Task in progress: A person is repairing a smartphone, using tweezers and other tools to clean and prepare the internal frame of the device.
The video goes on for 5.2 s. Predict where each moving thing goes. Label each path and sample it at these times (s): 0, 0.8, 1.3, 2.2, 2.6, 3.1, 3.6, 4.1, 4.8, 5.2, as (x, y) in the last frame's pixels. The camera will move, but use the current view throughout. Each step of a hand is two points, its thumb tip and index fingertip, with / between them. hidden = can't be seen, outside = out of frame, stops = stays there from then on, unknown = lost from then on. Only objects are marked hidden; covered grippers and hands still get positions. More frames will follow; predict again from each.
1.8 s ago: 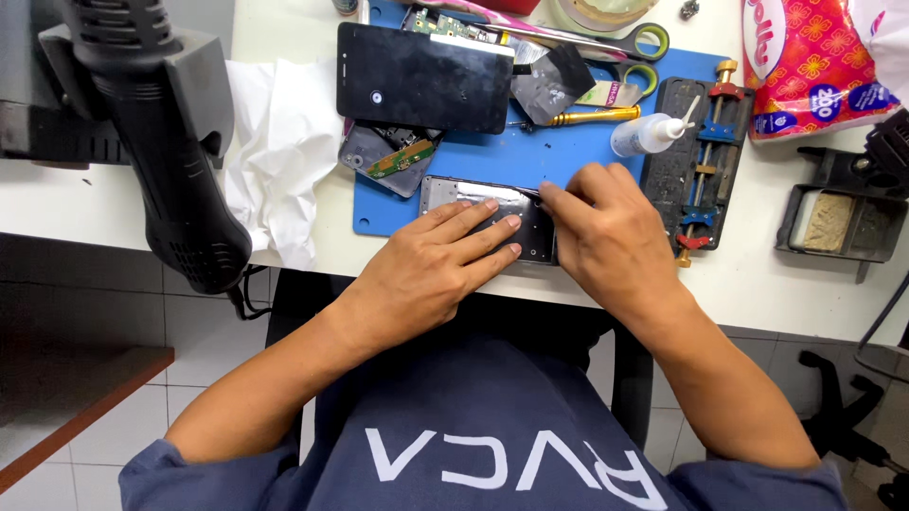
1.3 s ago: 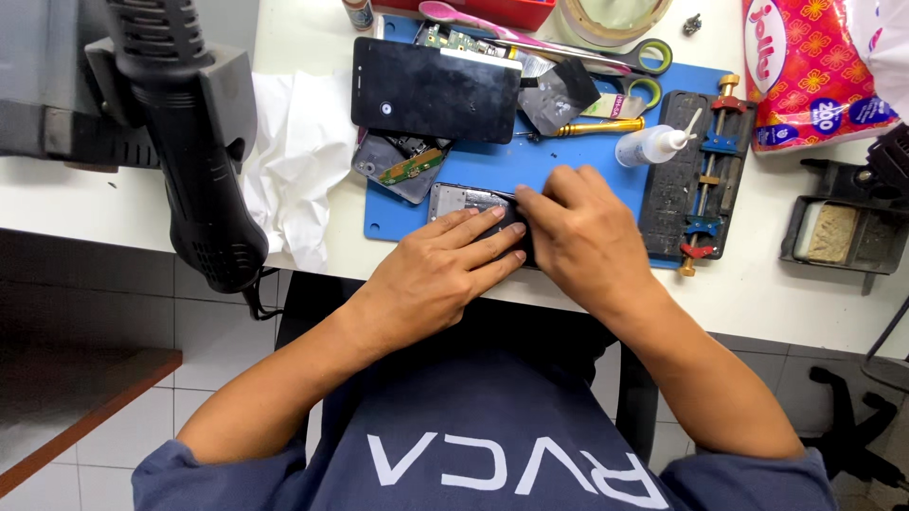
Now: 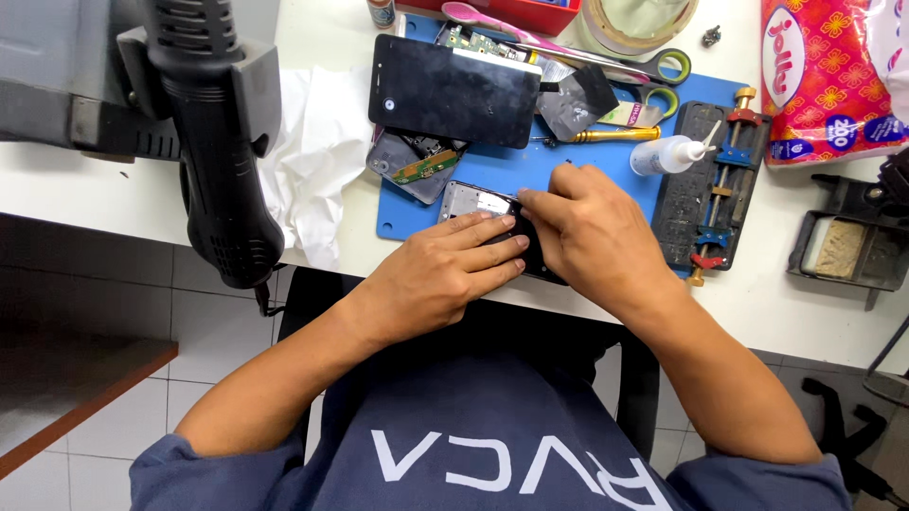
black and silver phone frame: (506, 231) (483, 222) (484, 222) (540, 227) stops
fine-tipped tweezers: (514, 199) (475, 187) (478, 186) (587, 193) (596, 209) stops
left hand: (491, 267)/(523, 266) (490, 267)/(514, 271) (491, 269)/(513, 272) (537, 260)/(545, 245) (515, 195)/(511, 191) (527, 184)/(517, 191) (532, 194)/(529, 196) (536, 180)/(519, 186) (524, 187)/(521, 191) (541, 181)/(526, 184)
right hand: (527, 202)/(520, 202) (491, 194)/(487, 196) (497, 191)/(492, 193) (586, 199)/(584, 183) (594, 216)/(597, 198) stops

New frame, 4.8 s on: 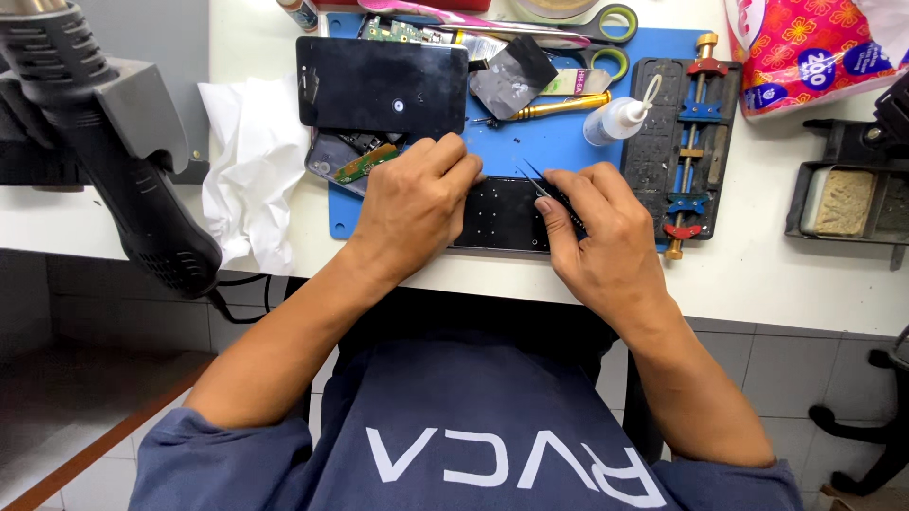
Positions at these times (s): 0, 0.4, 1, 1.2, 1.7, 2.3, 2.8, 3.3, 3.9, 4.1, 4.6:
fine-tipped tweezers: (550, 186) (550, 185) (551, 184) (551, 184) (552, 182) (530, 187) (517, 181) (520, 180) (520, 177) (529, 183) (541, 189)
left hand: (472, 174)/(470, 178) (482, 165)/(470, 171) (482, 166)/(479, 175) (472, 168)/(459, 181) (487, 248)/(490, 212) (477, 244)/(485, 215) (469, 233)/(482, 210) (472, 234)/(481, 210) (467, 234)/(481, 210) (474, 254)/(477, 212) (476, 175)/(483, 178)
right hand: (545, 194)/(545, 176) (545, 191)/(544, 172) (545, 190)/(545, 171) (545, 192)/(543, 173) (565, 184)/(564, 177) (542, 190)/(541, 188) (534, 187)/(522, 177) (534, 186)/(522, 176) (531, 187)/(516, 179) (543, 191)/(534, 177) (545, 191)/(539, 177)

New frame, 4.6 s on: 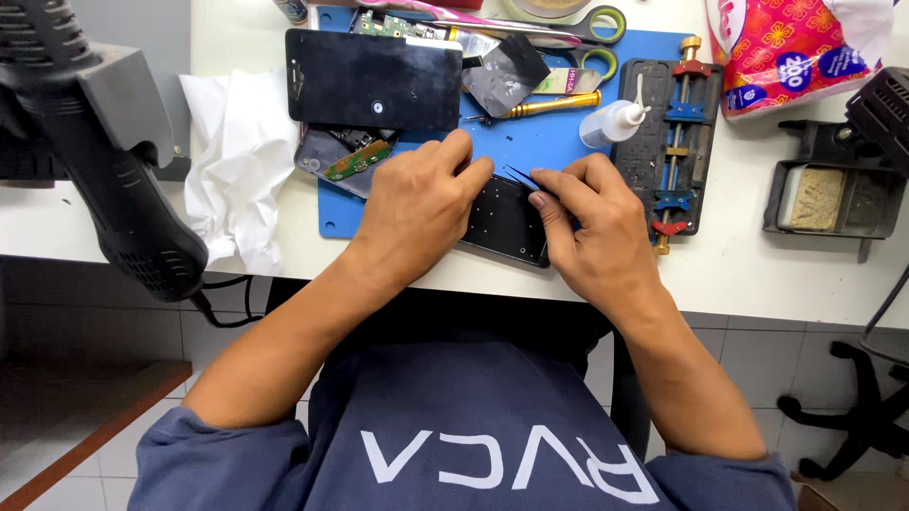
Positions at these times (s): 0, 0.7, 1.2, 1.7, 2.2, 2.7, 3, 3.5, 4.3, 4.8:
fine-tipped tweezers: (535, 186) (542, 182) (545, 178) (548, 179) (561, 175) (578, 206) (587, 203) (583, 210) (571, 202) (569, 200)
left hand: (469, 172)/(477, 176) (473, 158)/(477, 167) (483, 172)/(486, 182) (486, 130)/(475, 151) (545, 148)/(521, 167) (528, 232)/(502, 204) (520, 266)/(519, 213) (520, 264)/(520, 214) (533, 256)/(524, 210) (534, 258)/(526, 211)
right hand: (540, 188)/(534, 174) (544, 183)/(537, 169) (548, 180)/(540, 164) (549, 183)/(543, 166) (567, 182)/(570, 155) (591, 212)/(588, 200) (596, 211)/(595, 198) (599, 215)/(591, 207) (590, 206)/(582, 201) (590, 203)/(585, 203)

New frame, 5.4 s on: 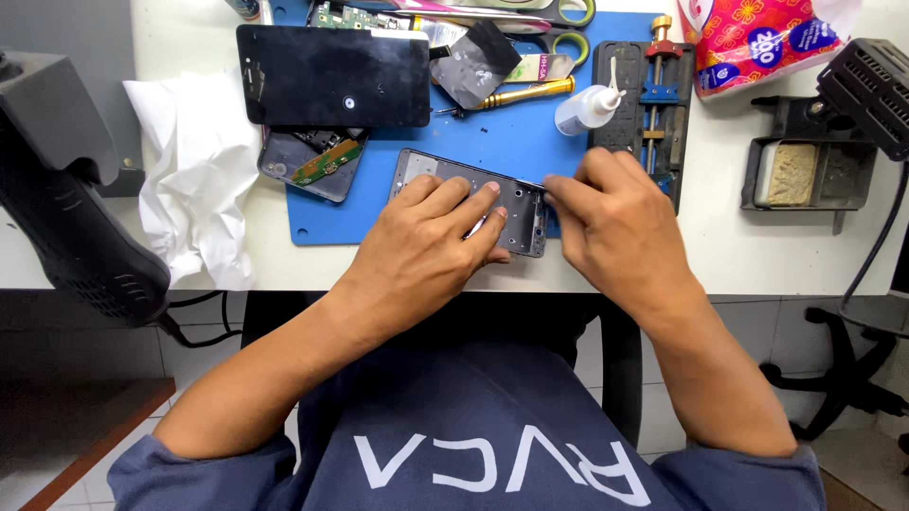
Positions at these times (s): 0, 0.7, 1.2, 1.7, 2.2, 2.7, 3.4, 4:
black and silver phone frame: (469, 203) (471, 202) (471, 202) (471, 204) (469, 197) (457, 192) (449, 195) (444, 193)
fine-tipped tweezers: (541, 187) (560, 191) (540, 187) (590, 182) (592, 207) (577, 187) (590, 191) (566, 181)
left hand: (512, 250)/(497, 212) (515, 249)/(497, 213) (517, 251)/(499, 215) (508, 252)/(497, 214) (510, 247)/(498, 223) (488, 242)/(488, 232) (469, 237)/(478, 242) (474, 238)/(478, 240)
right hand: (553, 192)/(548, 184) (579, 196)/(571, 189) (568, 192)/(564, 195) (607, 195)/(601, 184) (567, 209)/(568, 183) (551, 184)/(544, 185) (561, 186)/(559, 206) (563, 183)/(557, 165)

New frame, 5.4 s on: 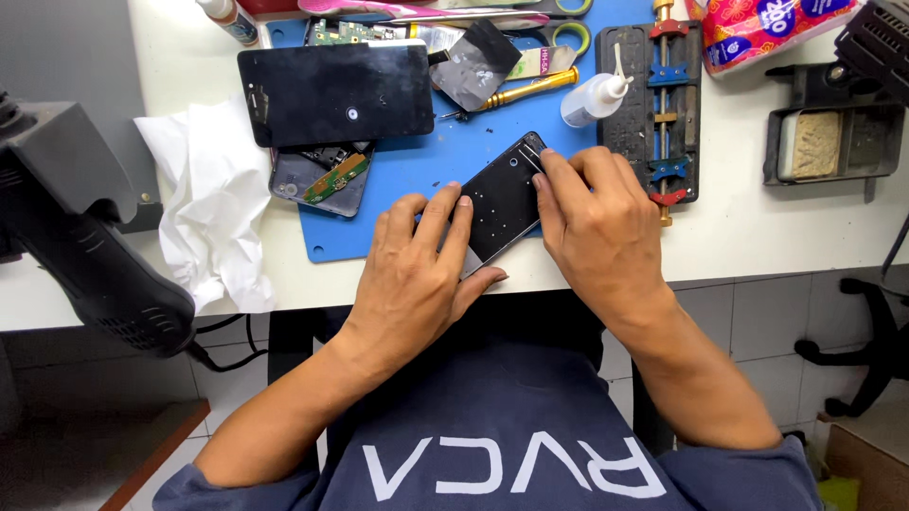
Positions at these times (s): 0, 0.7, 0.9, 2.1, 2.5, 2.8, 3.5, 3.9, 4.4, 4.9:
fine-tipped tweezers: (535, 160) (530, 152) (520, 159) (523, 156) (505, 171) (494, 182) (501, 176) (484, 188) (506, 176) (521, 165)
left hand: (502, 271)/(463, 201) (501, 266)/(466, 201) (501, 266)/(464, 187) (504, 270)/(445, 174) (505, 269)/(447, 173) (504, 267)/(446, 174) (508, 261)/(433, 180) (509, 267)/(432, 181) (494, 279)/(437, 193) (483, 275)/(419, 188)
right hand: (545, 174)/(547, 156) (538, 167)/(542, 150) (533, 171)/(535, 157) (528, 171)/(532, 161) (524, 175)/(529, 163) (516, 182)/(521, 171) (507, 188)/(508, 186) (501, 193)/(503, 183) (520, 190)/(516, 172) (533, 177)/(533, 159)

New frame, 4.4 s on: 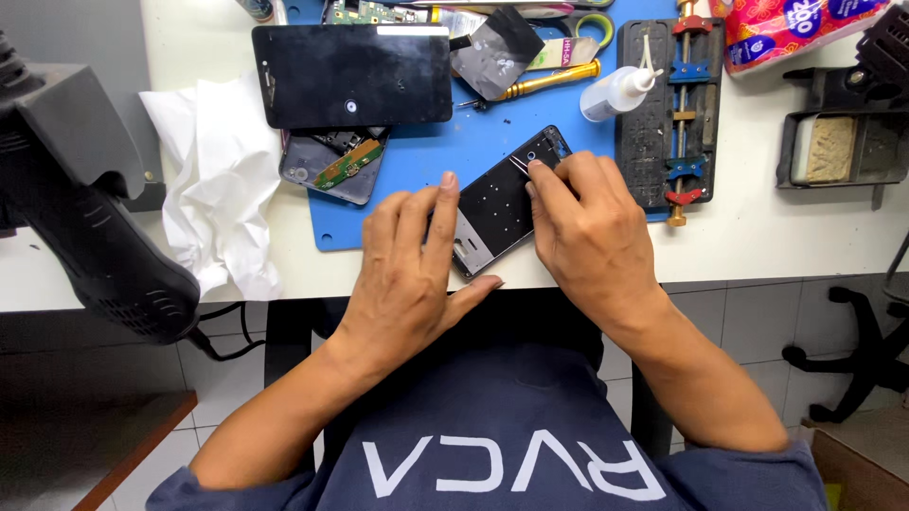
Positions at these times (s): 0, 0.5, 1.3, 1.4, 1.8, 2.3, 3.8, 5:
fine-tipped tweezers: (523, 168) (538, 157) (528, 159) (508, 174) (505, 174) (498, 183) (472, 200) (524, 157)
left hand: (506, 272)/(453, 182) (494, 269)/(435, 176) (500, 267)/(425, 172) (501, 268)/(427, 173) (501, 271)/(427, 172) (503, 273)/(425, 172) (502, 269)/(419, 172) (502, 278)/(418, 172)
right hand: (535, 183)/(532, 164) (549, 170)/(551, 151) (535, 176)/(536, 164) (527, 186)/(528, 177) (526, 191)/(519, 184) (515, 192)/(513, 180) (494, 221)/(489, 209) (531, 171)/(539, 180)

